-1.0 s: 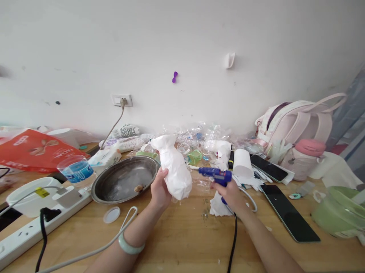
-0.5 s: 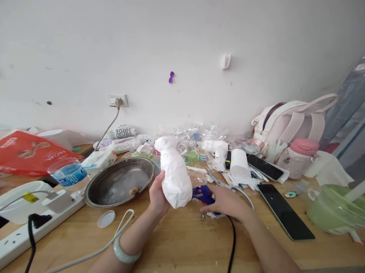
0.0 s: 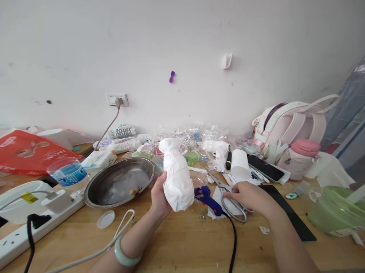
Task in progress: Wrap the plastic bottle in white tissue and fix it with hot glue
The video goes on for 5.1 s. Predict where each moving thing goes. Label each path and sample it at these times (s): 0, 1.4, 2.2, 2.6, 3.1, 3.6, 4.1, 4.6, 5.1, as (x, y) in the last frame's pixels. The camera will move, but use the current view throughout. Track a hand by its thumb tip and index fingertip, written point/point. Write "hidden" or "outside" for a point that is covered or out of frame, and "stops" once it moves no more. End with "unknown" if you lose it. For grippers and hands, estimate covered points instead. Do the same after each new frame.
translucent glue stick: hidden hidden hidden (269, 138) (225, 176) (217, 176) (217, 175) (218, 176) (223, 185)
right hand: (224, 194)/(237, 202) (267, 145)/(271, 144) (267, 144)/(268, 144) (278, 125)/(280, 123) (220, 181)/(226, 186) (222, 168)/(219, 173) (223, 168)/(220, 172) (223, 170)/(219, 175) (224, 183)/(219, 188)

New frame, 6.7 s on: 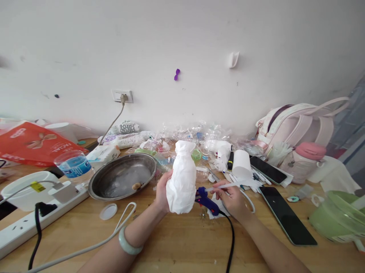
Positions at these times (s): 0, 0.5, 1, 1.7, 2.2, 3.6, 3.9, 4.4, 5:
bottle wrapped in white tissue: (183, 177) (184, 178) (182, 177) (176, 164) (172, 163) stops
blue hot glue gun: (203, 198) (203, 198) (204, 195) (229, 170) (220, 180) (224, 179) stops
translucent glue stick: (225, 186) (223, 186) (218, 182) (250, 171) (256, 171) (256, 171) (256, 172) (252, 170) (259, 172)
left hand: (176, 171)/(186, 174) (177, 172)/(186, 174) (173, 172)/(184, 171) (177, 174)/(175, 164) (177, 176)/(169, 165) (172, 170)/(169, 161) (175, 171)/(173, 162) (177, 172)/(174, 163) (180, 172)/(171, 167)
right hand: (214, 187)/(214, 189) (211, 187)/(213, 191) (202, 204)/(199, 199) (226, 181)/(222, 181) (217, 191)/(215, 194) (223, 191)/(219, 194) (222, 190)/(218, 193) (222, 187)/(218, 190) (222, 187)/(217, 190)

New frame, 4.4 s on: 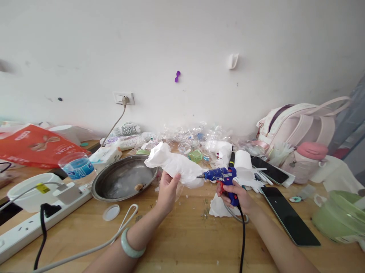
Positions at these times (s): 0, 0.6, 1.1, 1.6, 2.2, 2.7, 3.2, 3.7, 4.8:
bottle wrapped in white tissue: (175, 165) (174, 164) (175, 165) (175, 165) (172, 163) (176, 165) (177, 165) (176, 166) (184, 173)
blue hot glue gun: (224, 177) (225, 178) (223, 179) (224, 179) (227, 177) (223, 178) (223, 176) (222, 176) (217, 192)
translucent glue stick: (253, 170) (260, 172) (256, 172) (257, 172) (263, 173) (257, 172) (254, 170) (252, 169) (240, 184)
left hand: (179, 172)/(175, 164) (182, 173)/(173, 167) (184, 175)/(174, 169) (184, 175)/(174, 169) (180, 172)/(170, 166) (181, 173)/(175, 167) (183, 173)/(175, 167) (185, 174)/(175, 168) (178, 172)/(182, 170)
right hand: (223, 187)/(220, 191) (223, 188)/(218, 191) (220, 188)/(224, 194) (220, 189)/(224, 193) (225, 187)/(221, 190) (221, 187)/(219, 191) (222, 184)/(219, 190) (222, 183)/(219, 190) (219, 200)/(220, 194)

